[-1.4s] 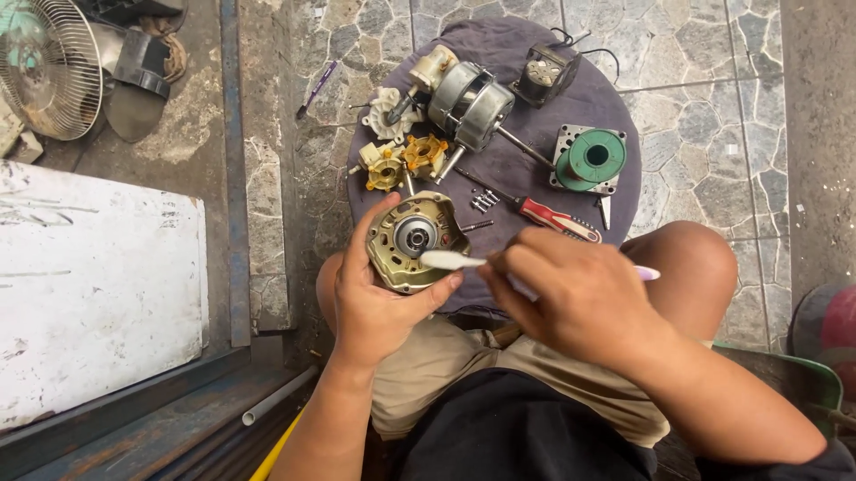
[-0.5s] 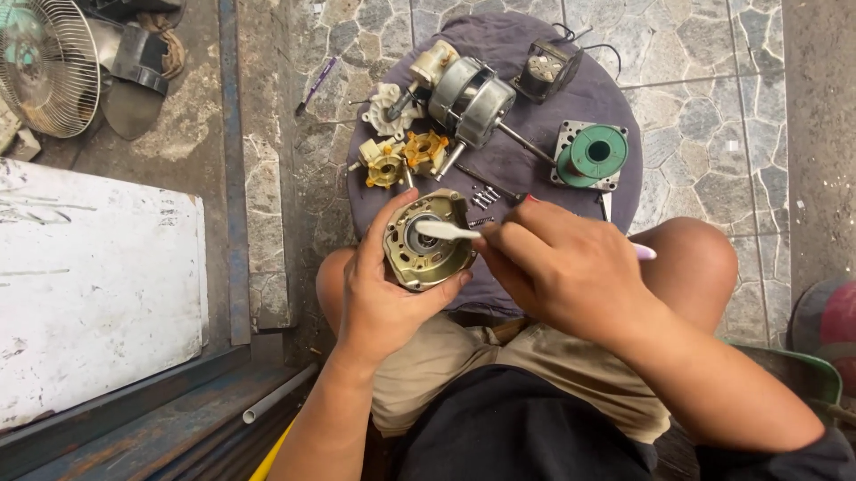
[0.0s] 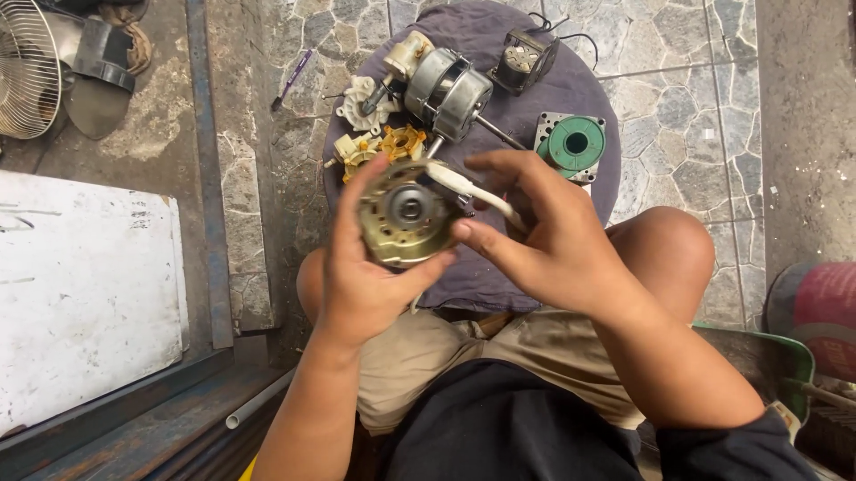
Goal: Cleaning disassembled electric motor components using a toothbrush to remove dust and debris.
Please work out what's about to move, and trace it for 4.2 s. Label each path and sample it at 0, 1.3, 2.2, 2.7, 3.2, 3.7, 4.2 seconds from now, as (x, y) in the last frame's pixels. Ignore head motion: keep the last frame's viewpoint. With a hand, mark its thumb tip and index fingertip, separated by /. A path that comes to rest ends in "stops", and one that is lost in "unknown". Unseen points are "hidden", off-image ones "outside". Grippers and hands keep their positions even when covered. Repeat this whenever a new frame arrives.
white and purple toothbrush: (492, 200) (483, 179) (492, 182) (502, 214) (451, 216) (477, 223) (482, 220)
brass-colored motor end cap: (408, 212) (467, 187) (469, 202) (462, 189) stops
stator with red copper windings: hidden (419, 232) (417, 230) (402, 239) (412, 239) (418, 240) (418, 234)
rotor and shaft in brass housing: hidden (409, 233) (409, 231) (407, 237) (420, 236) (429, 237) (423, 232)
left hand: (451, 257)/(385, 161) (441, 270)/(414, 186) (430, 265)/(415, 203) (435, 264)/(379, 205) (433, 268)/(403, 208) (441, 264)/(416, 206) (434, 262)/(404, 200)
right hand: (456, 230)/(470, 165) (507, 179)/(503, 177) (510, 188)/(512, 174) (468, 245)/(477, 208) (418, 277)/(432, 192) (449, 247)/(457, 223) (451, 230)/(461, 228)

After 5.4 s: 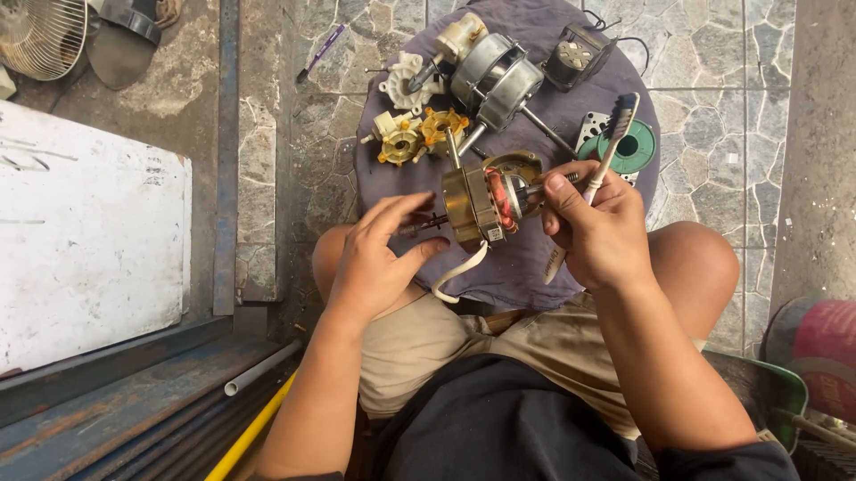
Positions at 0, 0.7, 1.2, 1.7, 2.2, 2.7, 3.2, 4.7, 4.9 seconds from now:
white and purple toothbrush: (597, 180) (577, 199) (545, 198) (514, 188) (539, 187) (557, 186) (619, 185) (586, 210) (579, 184)
stator with red copper windings: (491, 202) (468, 217) (458, 226) (462, 231) (482, 222) (501, 211) (554, 197) (521, 232) (527, 220)
rotor and shaft in brass housing: (469, 207) (468, 219) (467, 229) (458, 231) (446, 234) (446, 236) (435, 227) (471, 202) (492, 194)
left hand: (446, 246)/(428, 193) (459, 275)/(420, 173) (453, 281)/(426, 186) (454, 287)/(431, 192) (450, 289)/(432, 194) (444, 286)/(423, 196) (433, 272)/(395, 197) (460, 256)/(407, 181) (428, 240)/(389, 186)
right hand: (551, 170)/(545, 173) (523, 196)/(523, 196) (483, 253)/(495, 187) (466, 284)/(468, 183) (470, 276)/(479, 184) (491, 266)/(505, 174) (538, 256)/(564, 159) (521, 290)/(532, 190) (556, 262)/(525, 198)

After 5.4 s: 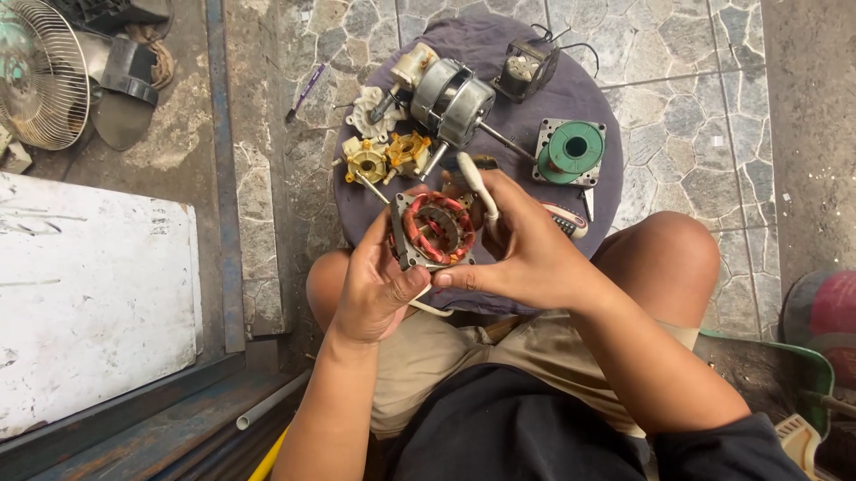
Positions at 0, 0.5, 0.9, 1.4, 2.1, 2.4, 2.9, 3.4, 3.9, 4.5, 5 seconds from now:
white and purple toothbrush: (487, 200) (484, 245) (477, 255) (492, 233) (517, 228) (511, 238) (515, 220) (517, 213) (522, 210) (515, 220) (517, 198)
stator with red copper windings: (433, 228) (395, 228) (387, 225) (388, 241) (411, 278) (423, 255) (419, 233) (418, 240) (412, 234) (429, 227) (452, 206)
left hand: (426, 270)/(418, 187) (375, 261)/(372, 192) (367, 259)/(348, 199) (394, 298)/(361, 195) (435, 320)/(395, 234) (439, 290)/(410, 214) (435, 260)/(401, 192) (421, 273)/(405, 188) (437, 257)/(395, 191) (454, 253)/(404, 172) (424, 256)/(411, 197)
right hand: (441, 273)/(448, 173) (487, 253)/(474, 238) (478, 266)/(475, 261) (497, 240)/(486, 227) (517, 236)/(512, 226) (511, 251)/(504, 238) (515, 231)/(512, 222) (523, 220)/(513, 214) (529, 217)/(521, 212) (481, 230)/(471, 213) (497, 201)/(484, 193)

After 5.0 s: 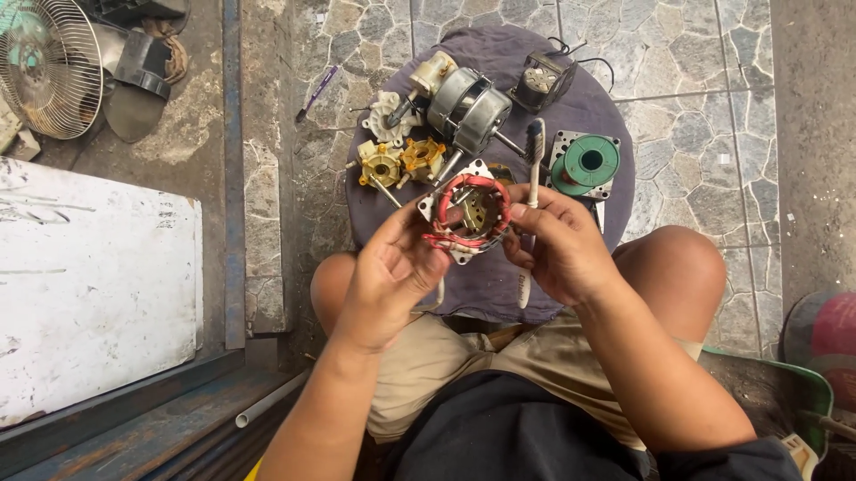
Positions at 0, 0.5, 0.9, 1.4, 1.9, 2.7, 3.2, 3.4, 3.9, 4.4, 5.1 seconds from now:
white and purple toothbrush: (532, 207) (518, 223) (525, 207) (509, 213) (513, 201) (501, 248) (533, 191) (515, 186) (521, 236) (528, 232) (544, 211)
stator with red copper windings: (468, 212) (441, 223) (461, 260) (459, 258) (415, 223) (409, 207) (445, 223) (435, 228) (411, 219) (413, 224) (444, 242)
left hand: (440, 262)/(428, 202) (454, 259)/(407, 192) (453, 285)/(435, 222) (448, 283)/(433, 219) (416, 256)/(408, 211) (369, 201)/(402, 187) (403, 232)/(422, 208) (414, 239)/(433, 201) (383, 236)/(396, 197) (390, 241)/(397, 198) (440, 284)/(425, 221)
right hand: (513, 210)/(500, 201) (522, 233)/(501, 202) (520, 207)/(494, 204) (509, 209)/(486, 207) (516, 207)/(507, 192) (487, 261)/(474, 243) (480, 230)/(480, 167) (476, 231)/(468, 157) (516, 250)/(503, 221) (524, 247)/(511, 223) (541, 218)/(531, 201)

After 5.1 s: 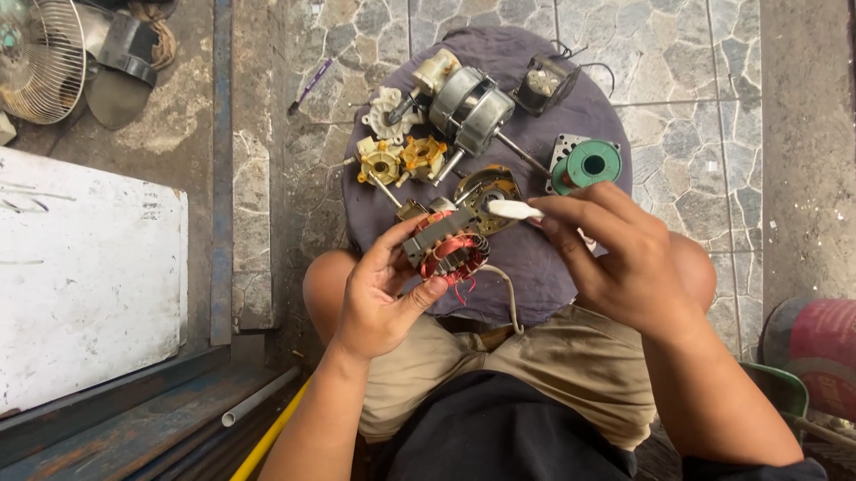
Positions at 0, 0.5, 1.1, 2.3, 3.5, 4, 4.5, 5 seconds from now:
white and purple toothbrush: (548, 215) (526, 237) (541, 247) (521, 221) (544, 204) (502, 245) (515, 244) (507, 253)
stator with red copper windings: (445, 243) (450, 251) (449, 249) (435, 246) (410, 250) (428, 257) (443, 257) (443, 247)
left hand: (441, 286)/(427, 221) (454, 288)/(426, 233) (457, 281)/(425, 236) (432, 280)/(410, 230) (407, 280)/(383, 227) (422, 296)/(412, 230) (440, 294)/(421, 233) (436, 281)/(418, 232)
right hand: (546, 222)/(537, 204) (512, 257)/(503, 234) (524, 254)/(519, 229) (510, 241)/(496, 166) (545, 210)/(540, 198) (450, 291)/(452, 227) (470, 280)/(456, 208) (496, 267)/(489, 252)

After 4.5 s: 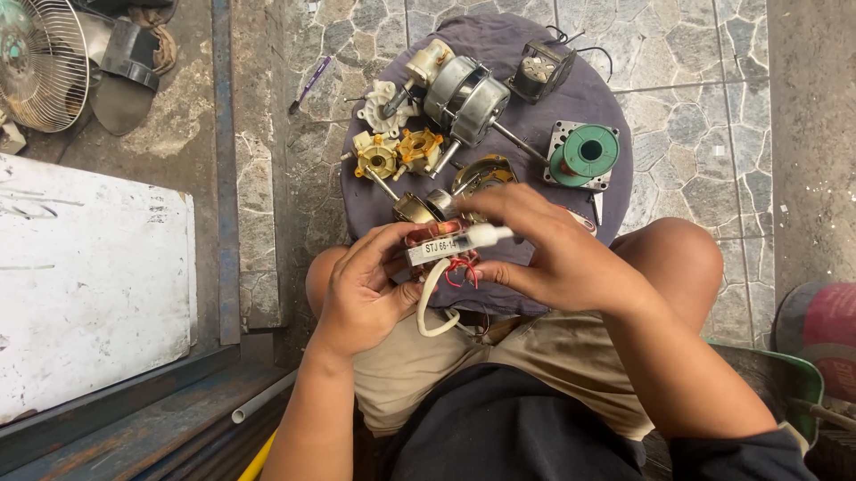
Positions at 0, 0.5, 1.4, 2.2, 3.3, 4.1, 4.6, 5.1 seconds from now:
white and purple toothbrush: (511, 232) (503, 242) (512, 197) (500, 234) (501, 245) (502, 218) (493, 229) (498, 250)
stator with red copper windings: (440, 249) (441, 239) (416, 243) (453, 254) (431, 229) (441, 246) (443, 253) (436, 235)
left hand: (439, 286)/(418, 226) (435, 273)/(415, 225) (406, 281)/(386, 225) (453, 329)/(434, 225) (442, 264)/(410, 215) (429, 302)/(411, 225) (444, 290)/(426, 224) (440, 276)/(415, 220)
right hand: (468, 271)/(450, 199) (493, 257)/(485, 242) (480, 262)/(485, 203) (459, 285)/(449, 219) (473, 254)/(478, 243) (454, 273)/(454, 206) (453, 282)/(449, 219) (476, 261)/(475, 246)

